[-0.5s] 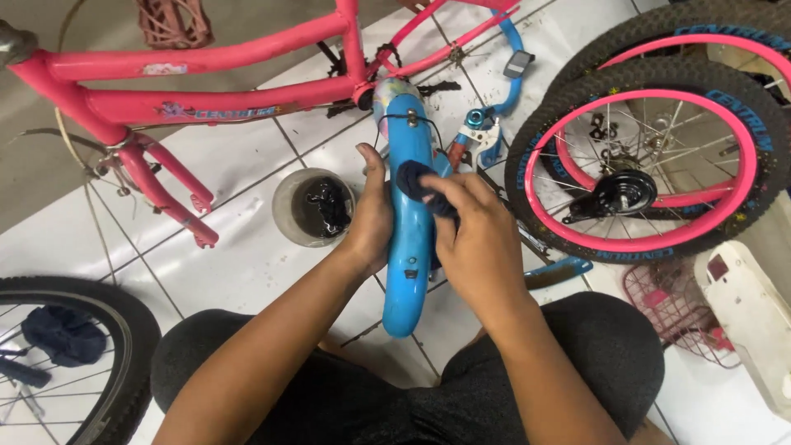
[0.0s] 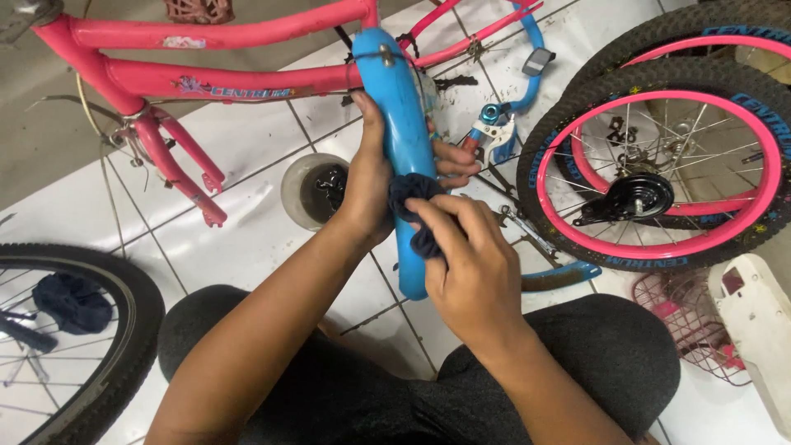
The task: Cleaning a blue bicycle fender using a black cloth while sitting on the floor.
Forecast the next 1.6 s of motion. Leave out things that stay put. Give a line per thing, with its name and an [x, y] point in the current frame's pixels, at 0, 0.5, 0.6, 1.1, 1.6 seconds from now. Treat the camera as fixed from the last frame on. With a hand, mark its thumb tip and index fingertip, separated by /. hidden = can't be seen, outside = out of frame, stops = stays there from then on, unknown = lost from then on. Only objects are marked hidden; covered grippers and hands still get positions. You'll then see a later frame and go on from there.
blue bicycle fender: [403, 155] [404, 123] [407, 113] [396, 114] [391, 114]
dark cleaning cloth: [418, 208] [453, 229] [448, 232] [450, 250] [432, 245]
left hand: [343, 96]/[427, 126] [345, 84]/[427, 97] [341, 85]/[440, 118] [322, 66]/[411, 68] [318, 67]/[407, 69]
right hand: [432, 222]/[409, 200] [458, 263]/[438, 228] [462, 267]/[438, 227] [447, 251]/[459, 232] [423, 258]/[432, 239]

